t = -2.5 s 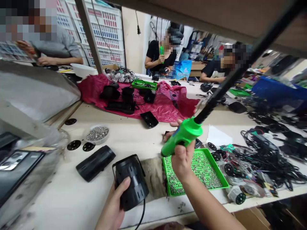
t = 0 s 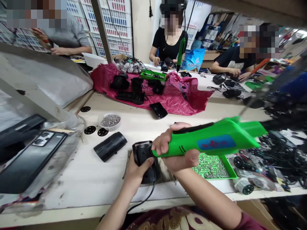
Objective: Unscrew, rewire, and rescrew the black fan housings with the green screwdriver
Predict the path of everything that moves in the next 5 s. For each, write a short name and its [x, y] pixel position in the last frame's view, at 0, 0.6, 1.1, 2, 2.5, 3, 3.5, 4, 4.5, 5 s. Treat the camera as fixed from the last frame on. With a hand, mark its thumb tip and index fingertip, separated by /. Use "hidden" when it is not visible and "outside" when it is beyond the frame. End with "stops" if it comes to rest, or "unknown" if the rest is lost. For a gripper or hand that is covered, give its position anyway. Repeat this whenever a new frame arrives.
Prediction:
green electric screwdriver: [209, 141] [226, 159] [214, 156] hidden hidden [219, 208] [219, 186] [190, 123] stops
black fan housing cover: hidden [143, 158] [144, 158] [141, 160] [144, 160] [145, 161] [144, 157] [141, 158] [143, 162] [152, 160]
right hand: [203, 154]/[182, 131] [213, 175]/[194, 150] [207, 169]/[186, 150] [239, 217]/[190, 176] outside/[196, 176] [233, 227]/[185, 171] [251, 200]/[205, 157] [157, 167]/[161, 140] [141, 170]/[149, 143] [150, 156]/[151, 144]

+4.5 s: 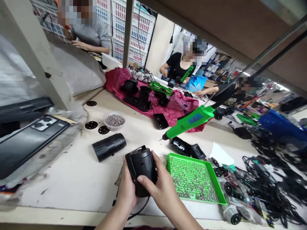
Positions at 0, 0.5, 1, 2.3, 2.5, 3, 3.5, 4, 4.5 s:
black fan housing base with cord: [140, 176] [136, 169] [134, 172] [138, 172] [143, 172] [142, 173] [142, 173] [141, 172] [143, 171]
black fan housing cover: [143, 169] [154, 168] [158, 156] [154, 146] stops
small motor assembly with wires and circuit board: hidden [137, 169] [134, 172] [138, 174] [142, 173] [142, 174] [141, 173] [141, 173] [144, 172]
left hand: [125, 155]/[139, 155] [124, 154]/[140, 155] [122, 156]/[139, 161] [131, 154]/[144, 160] [135, 151]/[141, 157] [142, 183]/[135, 159] [144, 181]/[136, 157] [144, 182]/[136, 158] [147, 184]/[136, 157]
right hand: [140, 177]/[151, 150] [154, 164]/[153, 152] [164, 151]/[157, 150] [148, 170]/[148, 168] [151, 170]/[151, 171] [153, 172]/[150, 169] [150, 174]/[150, 170] [149, 171]/[151, 174] [152, 170]/[154, 175]

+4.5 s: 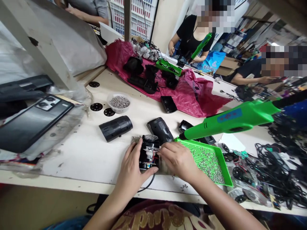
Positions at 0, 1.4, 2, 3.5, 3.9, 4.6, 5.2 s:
black fan housing base with cord: [150, 153] [149, 153] [149, 153] [149, 152] [150, 153] [151, 153] [153, 159]
small motor assembly with wires and circuit board: [150, 153] [147, 154] [148, 154] [148, 154] [150, 154] [150, 153] [152, 162]
left hand: [153, 164]/[142, 139] [153, 164]/[142, 139] [152, 163]/[142, 139] [152, 161]/[143, 139] [152, 161]/[143, 139] [152, 161]/[145, 139] [153, 172]/[145, 148]
right hand: [159, 152]/[160, 156] [155, 152]/[157, 156] [155, 152]/[159, 156] [155, 153]/[156, 155] [171, 146]/[167, 144] [159, 151]/[158, 153] [163, 167]/[160, 166]

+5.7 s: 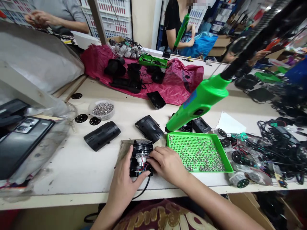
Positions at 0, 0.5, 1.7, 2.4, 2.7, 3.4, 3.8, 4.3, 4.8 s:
black fan housing base with cord: [142, 158] [141, 158] [142, 158] [141, 158] [141, 158] [139, 159] [139, 159] [137, 157] [136, 162]
small motor assembly with wires and circuit board: [142, 159] [157, 165] [144, 160] [142, 159] [141, 158] [145, 151] [150, 146] [150, 147] [157, 148]
left hand: [145, 168]/[132, 146] [142, 168]/[131, 146] [145, 169]/[131, 147] [144, 168]/[131, 147] [143, 168]/[130, 147] [144, 169]/[130, 147] [144, 167]/[131, 147] [146, 181]/[145, 172] [149, 189]/[153, 181]
right hand: [148, 158]/[151, 160] [168, 164]/[163, 167] [149, 156]/[153, 160] [148, 155]/[152, 158] [147, 155]/[151, 158] [150, 151]/[154, 158] [151, 151]/[154, 151] [150, 153]/[154, 153] [160, 147]/[162, 151]

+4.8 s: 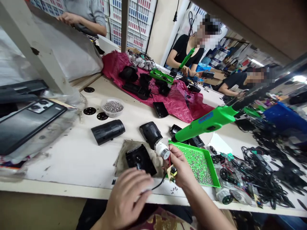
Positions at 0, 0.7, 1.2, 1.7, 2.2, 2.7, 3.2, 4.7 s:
black fan housing base with cord: [141, 160] [134, 149] [133, 150] [133, 148] [134, 148] [134, 148] [133, 149] [139, 144]
small motor assembly with wires and circuit board: [163, 150] [138, 148] [135, 148] [136, 147] [135, 149] [134, 149] [135, 148] [138, 148]
left hand: [149, 188]/[154, 180] [133, 160]/[128, 137] [135, 160]/[127, 138] [136, 160]/[127, 139] [136, 159]/[127, 138] [136, 159]/[128, 139] [133, 157]/[126, 137] [128, 162]/[135, 159]
right hand: [167, 149]/[166, 154] [147, 147]/[148, 151] [142, 147]/[145, 151] [144, 145]/[145, 150] [143, 147]/[145, 152] [144, 145]/[144, 148] [152, 156]/[150, 149] [141, 159]/[139, 160]

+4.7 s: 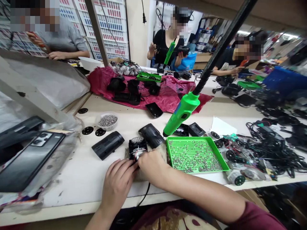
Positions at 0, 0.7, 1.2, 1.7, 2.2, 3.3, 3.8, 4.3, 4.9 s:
black fan housing base with cord: [138, 149] [135, 152] [138, 150] [135, 150] [135, 152] [137, 152] [137, 153] [135, 158] [131, 158]
small motor assembly with wires and circuit board: [139, 153] [137, 154] [139, 151] [138, 152] [136, 153] [138, 153] [138, 152] [137, 158] [132, 159]
left hand: [131, 170]/[137, 164] [140, 167]/[141, 163] [142, 166]/[143, 162] [141, 166]/[142, 163] [140, 168]/[140, 164] [139, 166]/[142, 162] [129, 169]/[128, 158] [121, 160]/[131, 149] [117, 159]/[128, 150]
right hand: [143, 163]/[142, 165] [151, 155]/[149, 155] [154, 166]/[152, 155] [147, 161]/[145, 161] [150, 162]/[147, 161] [149, 161]/[147, 165] [151, 153]/[146, 151] [149, 156]/[144, 152] [151, 145]/[155, 130]

